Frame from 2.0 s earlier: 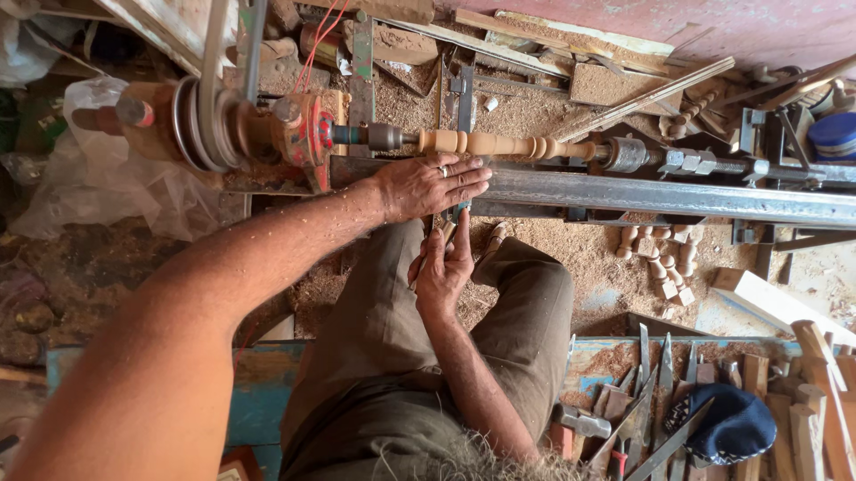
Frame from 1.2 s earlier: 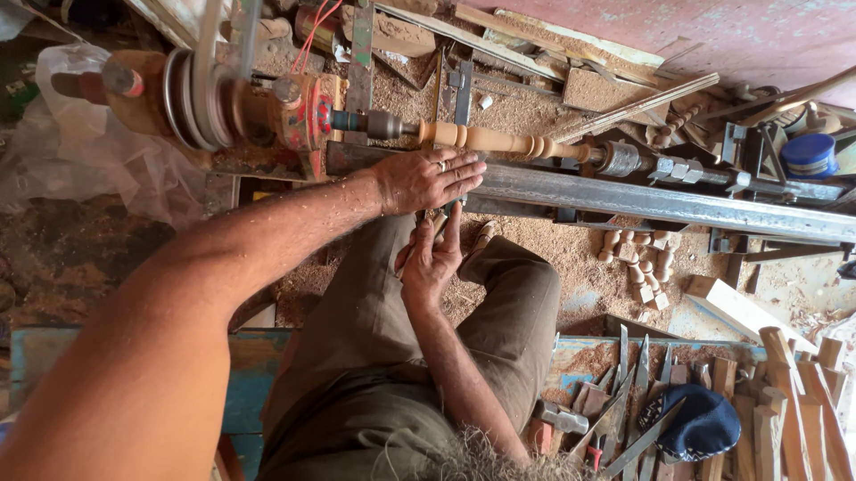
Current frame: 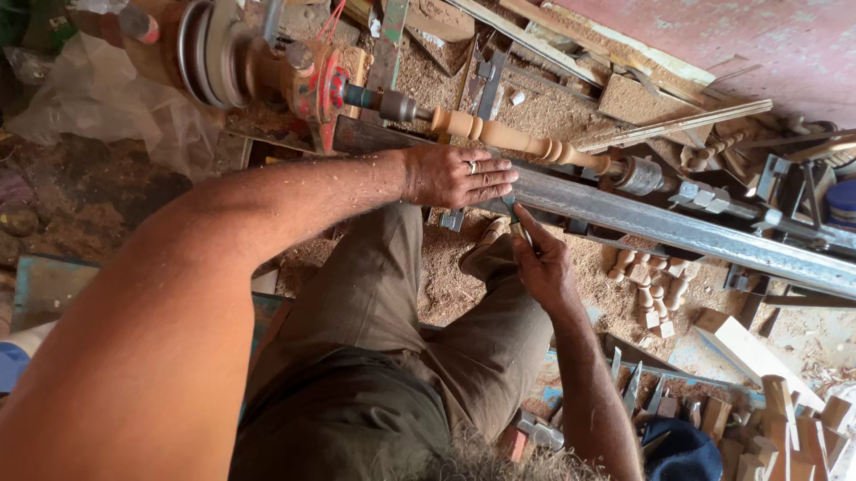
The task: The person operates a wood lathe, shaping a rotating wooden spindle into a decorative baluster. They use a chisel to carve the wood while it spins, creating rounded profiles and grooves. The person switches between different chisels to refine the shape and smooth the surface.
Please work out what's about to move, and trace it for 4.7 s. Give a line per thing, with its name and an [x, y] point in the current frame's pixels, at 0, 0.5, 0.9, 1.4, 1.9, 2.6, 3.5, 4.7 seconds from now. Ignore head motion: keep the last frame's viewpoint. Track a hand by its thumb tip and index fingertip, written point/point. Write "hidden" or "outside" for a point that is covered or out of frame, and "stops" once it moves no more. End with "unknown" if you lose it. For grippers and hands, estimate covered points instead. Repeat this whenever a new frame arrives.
teal-bladed chisel with wooden handle: [514, 216] [492, 211] [456, 212] [433, 221] [523, 282] [552, 251] [513, 243] [560, 257]
left hand: [477, 190]/[510, 187] [473, 185]/[495, 174] [465, 181]/[481, 169] [461, 198]/[483, 188] [457, 271]/[524, 246] [505, 229]/[561, 206] [513, 220]/[530, 215] [508, 232]/[566, 229]
right hand: [515, 238]/[518, 206] [489, 236]/[497, 207] [447, 228]/[464, 200] [420, 230]/[444, 207] [511, 303]/[527, 274] [546, 266]/[555, 243] [490, 260]/[530, 239] [566, 276]/[559, 245]

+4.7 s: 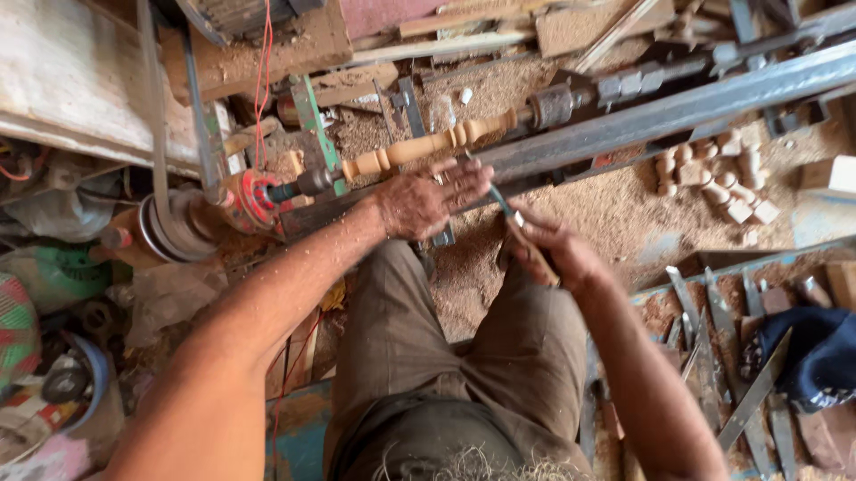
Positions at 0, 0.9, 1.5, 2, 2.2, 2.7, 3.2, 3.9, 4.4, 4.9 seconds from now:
teal-bladed chisel with wooden handle: [510, 214] [523, 192] [490, 205] [485, 208] [505, 204] [527, 191] [516, 199] [527, 182] [501, 200] [462, 215]
left hand: [455, 219]/[491, 188] [471, 180]/[505, 151] [477, 178]/[492, 153] [477, 188]/[499, 162] [449, 210]/[500, 174] [441, 218]/[509, 166] [461, 198]/[499, 170] [458, 196]/[503, 158] [468, 187]/[494, 162] [479, 199]/[490, 169]
right hand: [522, 228]/[506, 203] [530, 204]/[523, 178] [484, 216]/[486, 191] [480, 216]/[485, 191] [503, 212]/[503, 188] [532, 198]/[522, 173] [525, 208]/[514, 188] [532, 181]/[520, 169] [503, 206]/[499, 190] [457, 219]/[457, 196]

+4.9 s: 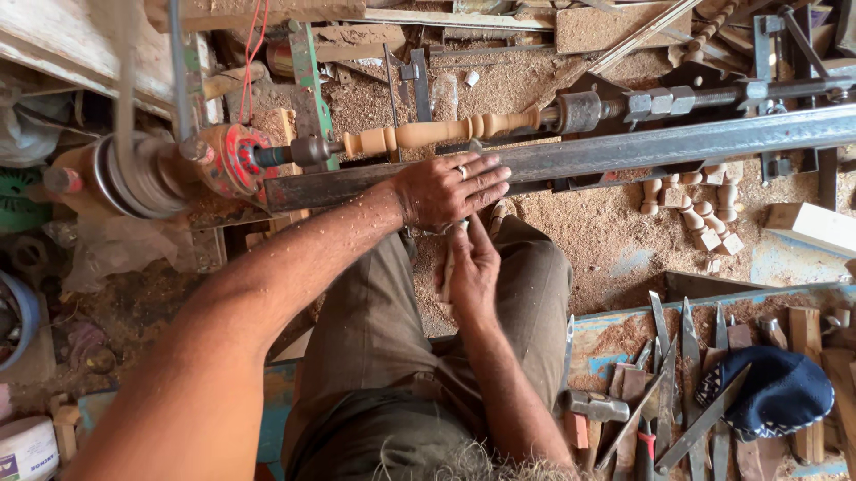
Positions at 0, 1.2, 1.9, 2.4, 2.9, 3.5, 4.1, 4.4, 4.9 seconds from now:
teal-bladed chisel with wooden handle: [461, 222] [505, 216] outside outside outside stops
left hand: [486, 212]/[503, 182] [444, 215]/[498, 193] [404, 172]/[400, 150] [434, 351]/[435, 339] [435, 404]/[442, 394] [449, 394]/[450, 381] [439, 422]/[446, 407] [431, 415]/[438, 400] [412, 408]/[416, 391]
right hand: [460, 231]/[462, 204] [508, 241]/[507, 212] outside outside outside outside outside outside [653, 402]/[679, 416]

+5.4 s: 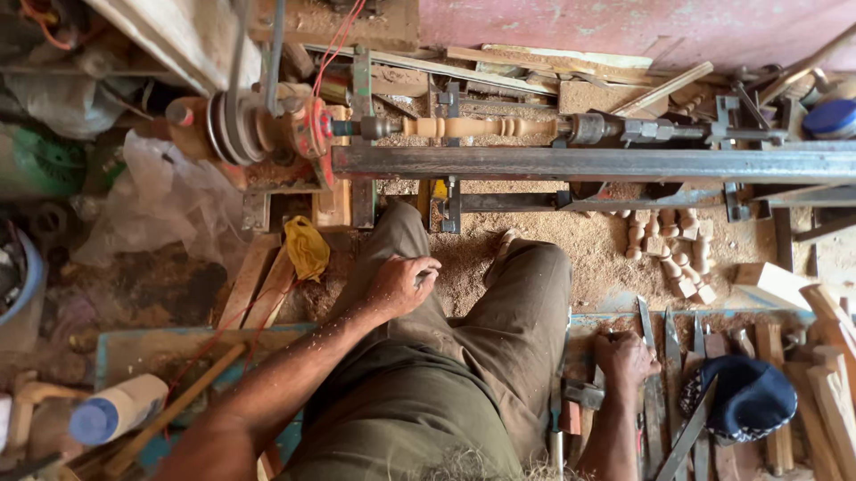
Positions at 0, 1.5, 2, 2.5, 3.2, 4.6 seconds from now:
flat dark steel chisel: hidden [506, 193] [516, 171] [523, 169] [530, 173] [517, 168]
left hand: [434, 273]/[436, 266] [457, 198]/[506, 158] [470, 177]/[520, 138] [472, 173]/[521, 135] stops
right hand: [597, 343]/[604, 344] [502, 218]/[513, 188] [513, 198]/[523, 173] [524, 198]/[532, 174] [537, 199]/[542, 177] [518, 199]/[525, 174]

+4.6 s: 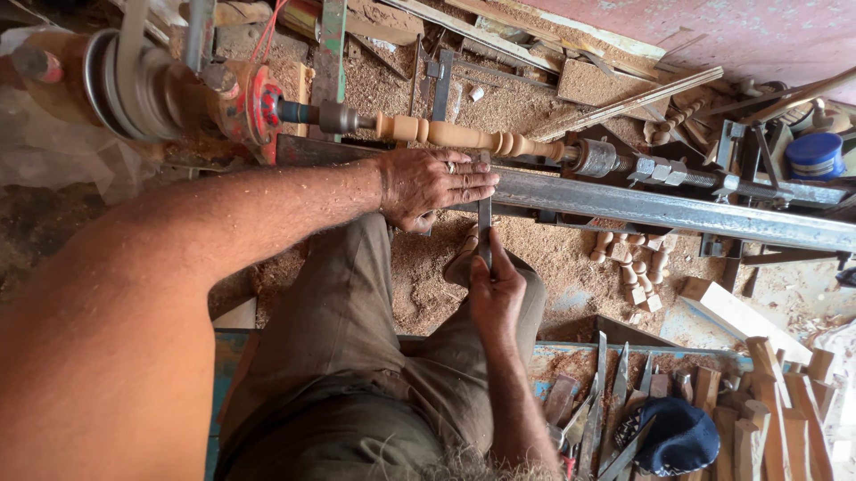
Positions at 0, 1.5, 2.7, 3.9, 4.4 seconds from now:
left hand: [431, 219]/[489, 185] [431, 214]/[483, 183] [432, 214]/[474, 181] stops

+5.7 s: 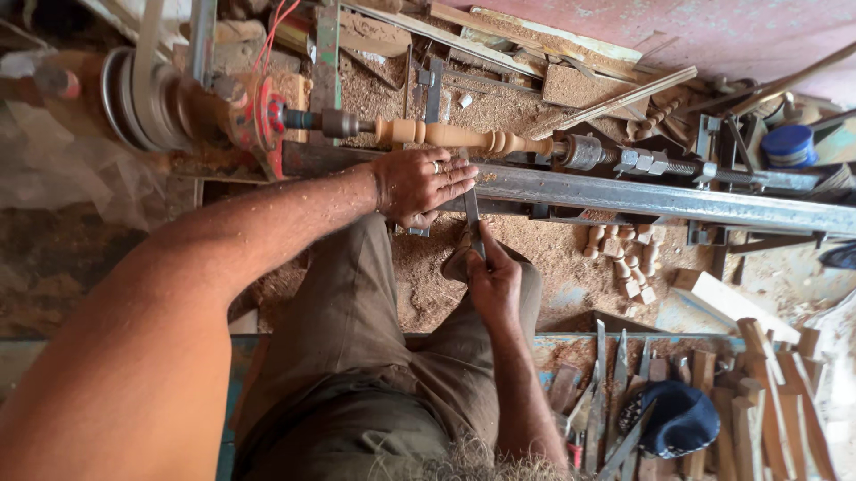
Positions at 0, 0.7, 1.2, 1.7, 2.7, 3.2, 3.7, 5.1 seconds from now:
flat dark steel chisel: [473, 222] [451, 219] [467, 219] [437, 219] [443, 207] [452, 207] [438, 207] [469, 203]
left hand: [439, 216]/[471, 177] [417, 203]/[459, 170] [413, 201]/[454, 167] [410, 196]/[452, 161] [404, 190]/[454, 154] [404, 194]/[454, 153] [404, 191]/[453, 152] [411, 188]/[459, 150]
right hand: [471, 254]/[481, 224] [440, 251]/[459, 223] [470, 245]/[477, 212] [427, 244]/[447, 214] [433, 243]/[450, 213] [445, 242]/[457, 210] [424, 239]/[446, 210] [475, 241]/[482, 208]

